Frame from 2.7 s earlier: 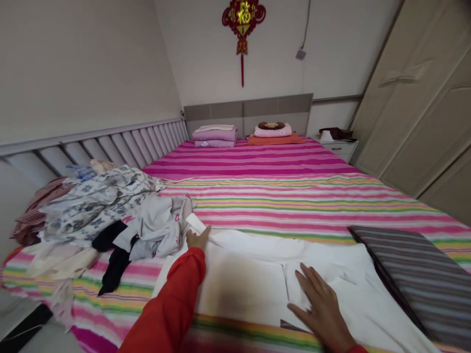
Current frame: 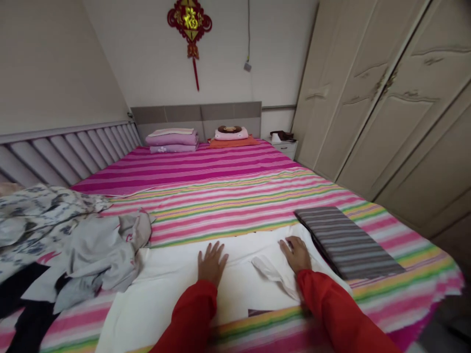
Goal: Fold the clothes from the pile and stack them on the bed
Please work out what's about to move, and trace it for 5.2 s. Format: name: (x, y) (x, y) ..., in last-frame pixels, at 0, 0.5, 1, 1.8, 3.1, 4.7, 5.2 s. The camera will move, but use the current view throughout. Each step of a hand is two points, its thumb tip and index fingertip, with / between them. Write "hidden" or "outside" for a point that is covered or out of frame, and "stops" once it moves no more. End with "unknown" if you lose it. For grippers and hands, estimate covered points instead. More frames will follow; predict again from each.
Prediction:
left hand: (226, 258)/(227, 246) (221, 256)/(219, 243) (221, 256)/(217, 242) (221, 254)/(217, 242) (221, 256)/(218, 243) (128, 278)/(125, 284) (135, 269)/(129, 264)
right hand: (281, 240)/(285, 242) (296, 225)/(297, 232) (301, 233)/(305, 231) (298, 245)/(299, 250) (272, 238)/(273, 227) (269, 264)/(273, 250) (268, 263)/(273, 250)

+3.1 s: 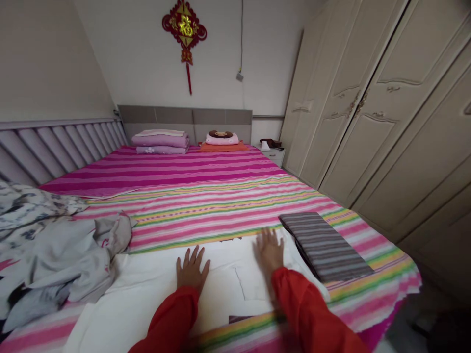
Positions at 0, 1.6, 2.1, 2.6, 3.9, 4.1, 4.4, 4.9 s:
white T-shirt with brown lettering: (223, 282) (221, 284) (222, 284) (237, 279) (245, 277) stops
left hand: (206, 262)/(203, 248) (101, 288)/(96, 296) (111, 278)/(103, 272) (174, 254)/(172, 260) (200, 250)/(191, 242) (222, 249)/(214, 238) (215, 264)/(218, 253) (236, 296)/(232, 273)
right hand: (257, 242)/(258, 232) (253, 269)/(258, 255) stops

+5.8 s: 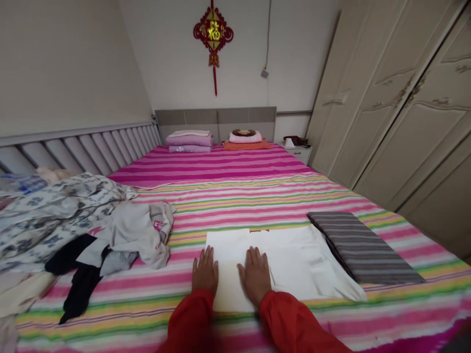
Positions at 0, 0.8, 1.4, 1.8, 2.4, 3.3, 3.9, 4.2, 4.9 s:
white T-shirt with brown lettering: (272, 265) (274, 265) (273, 266) (271, 265) (266, 260) (266, 261) (268, 262) (270, 263) (245, 255)
left hand: (213, 261)/(212, 248) (213, 266)/(212, 253) (203, 261)/(197, 248) (195, 253)/(196, 246) (211, 251)/(207, 244) (258, 264)/(254, 249) (258, 265)/(254, 249) (257, 260)/(254, 248) (218, 245)/(242, 253)
right hand: (239, 262)/(245, 249) (206, 248)/(202, 241) (205, 265)/(199, 253) (199, 310)/(191, 288) (238, 318)/(230, 294) unknown

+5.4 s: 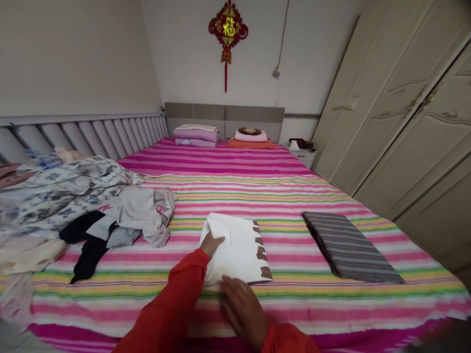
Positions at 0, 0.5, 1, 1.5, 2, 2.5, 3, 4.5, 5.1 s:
white T-shirt with brown lettering: (234, 249) (236, 246) (251, 244) (231, 248) (227, 253) (230, 253) (228, 253) (229, 253) (225, 253)
left hand: (227, 239)/(222, 233) (229, 229)/(225, 224) (248, 214)/(247, 212) (224, 232)/(223, 225) (215, 238)/(212, 232) (238, 247)/(239, 235) (233, 248)/(235, 235) (234, 247)/(235, 234) (252, 246)/(254, 235)
right hand: (230, 303)/(218, 285) (238, 270)/(234, 253) (214, 276)/(215, 252) (236, 273)/(234, 259) (234, 287)/(234, 277) (231, 304)/(234, 285) (236, 242)/(239, 228) (248, 265)/(245, 254) (246, 257)/(248, 240)

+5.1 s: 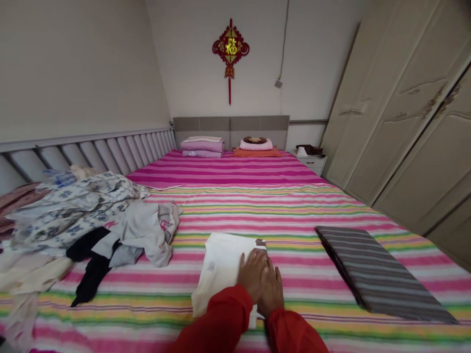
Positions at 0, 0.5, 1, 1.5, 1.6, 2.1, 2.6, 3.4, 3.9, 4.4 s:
white T-shirt with brown lettering: (230, 275) (235, 278) (233, 278) (232, 278) (232, 277) (233, 276) (257, 293) (378, 262) (377, 264) (374, 266)
left hand: (260, 266)/(262, 253) (229, 242)/(228, 233) (236, 252)/(237, 240) (213, 283)/(214, 265) (209, 284)/(207, 265) (211, 277)/(199, 266) (240, 281)/(237, 269) (367, 267)/(347, 254) (361, 275)/(340, 264) (356, 307)/(341, 296)
right hand: (254, 279)/(256, 259) (256, 273)/(256, 258) (257, 272)/(256, 258) (257, 272)/(255, 258) (257, 272)/(256, 258) (259, 279)/(269, 267) (295, 303)/(292, 290) (418, 272)/(415, 264) (421, 273)/(421, 268) (418, 282)/(412, 272)

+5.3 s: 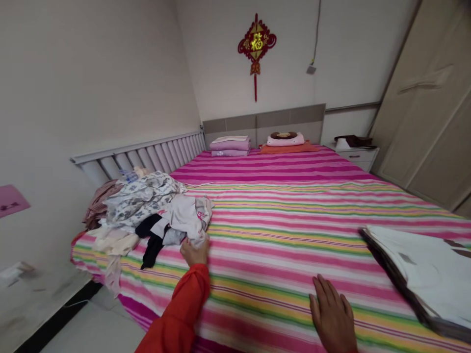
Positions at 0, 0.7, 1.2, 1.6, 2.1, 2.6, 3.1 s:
light grey shirt with pink stars: (186, 217) (211, 229) (216, 247) (221, 247) (236, 258) (242, 261) (257, 278)
left hand: (206, 237)/(191, 237) (256, 273)/(252, 270) (285, 339)/(276, 343) (260, 327)/(259, 327) (229, 284)/(226, 280) (227, 294)/(226, 294) (241, 276)/(231, 275)
right hand: (313, 296)/(312, 276) (313, 297)/(311, 275) (273, 303)/(270, 295) (302, 296)/(294, 284) (332, 297)/(327, 285) (300, 297)/(297, 298) outside

